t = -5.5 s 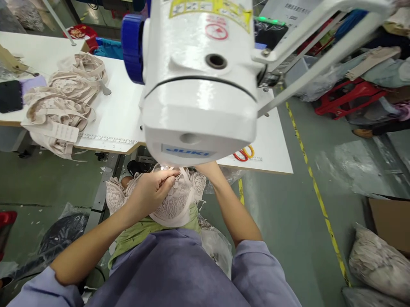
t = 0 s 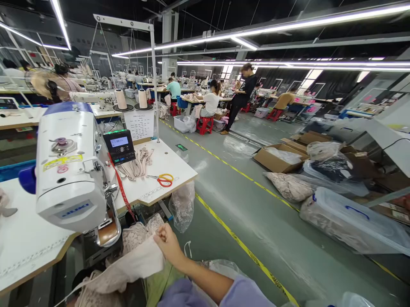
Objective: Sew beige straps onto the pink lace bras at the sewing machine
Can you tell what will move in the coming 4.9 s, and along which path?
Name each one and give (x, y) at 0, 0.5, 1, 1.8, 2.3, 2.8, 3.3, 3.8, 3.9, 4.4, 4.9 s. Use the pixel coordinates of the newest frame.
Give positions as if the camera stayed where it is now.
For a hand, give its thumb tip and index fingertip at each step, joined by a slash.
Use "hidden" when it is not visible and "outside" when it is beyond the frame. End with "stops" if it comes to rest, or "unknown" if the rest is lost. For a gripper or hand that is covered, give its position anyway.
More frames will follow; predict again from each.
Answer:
pink lace bra: (131, 266) (138, 286) (117, 279) (108, 288) (107, 272) (108, 273) (112, 275) (115, 273) (116, 270) (117, 268) (115, 264)
right hand: (151, 242)/(152, 237) (126, 284)/(126, 280) (118, 266)/(123, 269) (121, 305)/(120, 289) (123, 272)/(121, 273) (124, 268)/(123, 268) (130, 274)/(132, 272) (133, 273)/(131, 273) (132, 272)/(132, 273) (132, 268)/(134, 269) (137, 260)/(136, 257)

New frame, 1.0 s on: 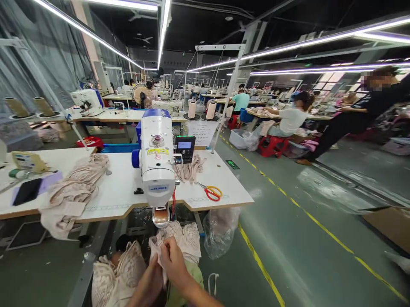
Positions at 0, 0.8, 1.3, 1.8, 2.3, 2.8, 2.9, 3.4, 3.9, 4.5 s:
pink lace bra: (160, 254) (156, 257) (158, 243) (157, 245) (159, 248) (162, 248) (162, 246) (164, 245) (163, 241) (166, 242)
left hand: (163, 257)/(171, 259) (166, 264)/(157, 274) (163, 244)/(163, 245) (165, 247)/(167, 245) (167, 256)/(164, 269) (170, 258)/(167, 268) (170, 256)/(168, 265) (171, 252)/(168, 259) (168, 249)/(163, 258) (171, 252)/(165, 262)
right hand: (163, 245)/(164, 249) (162, 277)/(163, 264) (168, 252)/(166, 252) (169, 249)/(167, 249) (172, 257)/(173, 258) (175, 258)/(173, 258) (175, 258)/(174, 258) (174, 254)/(175, 256) (179, 250)/(178, 247) (177, 251)/(177, 246)

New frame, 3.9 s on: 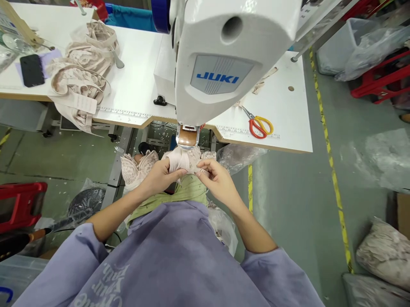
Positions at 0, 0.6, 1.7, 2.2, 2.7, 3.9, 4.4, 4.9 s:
pink lace bra: (181, 161) (185, 163) (180, 163) (166, 143) (169, 141) (171, 142) stops
left hand: (187, 171)/(179, 175) (190, 174)/(181, 179) (170, 164)/(176, 156) (176, 166)/(186, 146) (177, 157)/(187, 142) (179, 155)/(188, 141) (185, 153)/(186, 134) (184, 152)/(186, 133)
right hand: (199, 172)/(198, 169) (197, 174)/(197, 169) (196, 163)/(192, 163) (196, 137)/(201, 142) (193, 136)/(190, 137) (198, 126)/(193, 119) unknown

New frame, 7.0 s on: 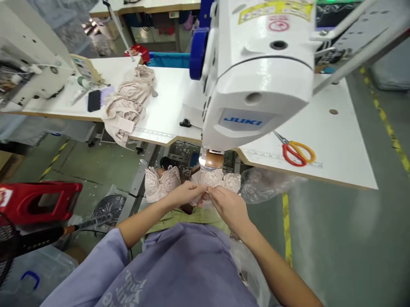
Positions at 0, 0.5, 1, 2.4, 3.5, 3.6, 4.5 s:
pink lace bra: (200, 196) (205, 192) (204, 191) (200, 188) (195, 189) (197, 186) (223, 198)
red and yellow scissors: (293, 150) (293, 150) (293, 150) (222, 210) (217, 205) (227, 206) (289, 150)
left hand: (211, 187)/(203, 201) (204, 186)/(205, 195) (207, 183)/(199, 193) (197, 186)/(196, 192) (195, 181)/(193, 190) (194, 180)/(192, 188) (206, 207)/(212, 193)
right hand: (210, 194)/(207, 195) (207, 188)/(206, 183) (213, 189)/(208, 188) (226, 216)/(222, 203) (219, 210)/(216, 198) (229, 210)/(226, 198) (239, 180)/(236, 188)

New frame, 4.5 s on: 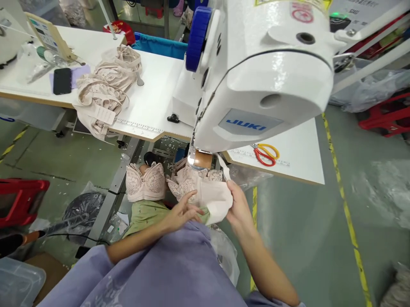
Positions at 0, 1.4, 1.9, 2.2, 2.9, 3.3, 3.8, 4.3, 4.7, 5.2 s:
pink lace bra: (210, 198) (181, 168) (181, 168) (181, 167) (178, 167) (178, 165) (180, 167) (202, 197) (199, 201) (196, 206)
left hand: (194, 209)/(199, 193) (197, 182)/(198, 160) (197, 181)/(201, 159) (194, 181)/(197, 159) (196, 182)/(198, 159) (198, 182)/(201, 160) (201, 189)/(194, 156) (206, 214)/(211, 203) (212, 209)/(216, 202) (202, 210)/(200, 217)
right hand: (226, 180)/(222, 187) (211, 141)/(207, 136) (210, 142)/(207, 135) (211, 141)/(208, 138) (219, 154)/(215, 155) (216, 162)/(213, 161) (206, 169)/(209, 164) (225, 199)/(219, 204) (215, 209)/(214, 215) (211, 216)/(209, 218)

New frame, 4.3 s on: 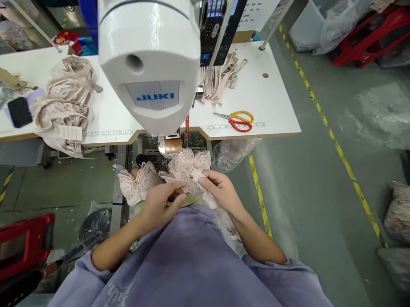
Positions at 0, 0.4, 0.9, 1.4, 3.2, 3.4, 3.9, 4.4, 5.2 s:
pink lace bra: (194, 183) (193, 188) (191, 193) (191, 193) (152, 185) (149, 186) (143, 183) stops
pink lace bra: (191, 162) (191, 162) (191, 162) (191, 162) hidden (179, 168) (174, 234) (209, 200) (194, 191)
left hand: (185, 198)/(189, 187) (188, 192)/(191, 185) (180, 196)/(180, 203) (179, 196)/(182, 200) (129, 191)/(127, 194) (131, 198)/(132, 205) (164, 210)/(163, 207) (204, 181)/(194, 189) (195, 180)/(185, 190)
right hand: (199, 179)/(198, 185) (193, 191)/(195, 197) (191, 198)/(190, 201) (188, 195)/(186, 197) unknown

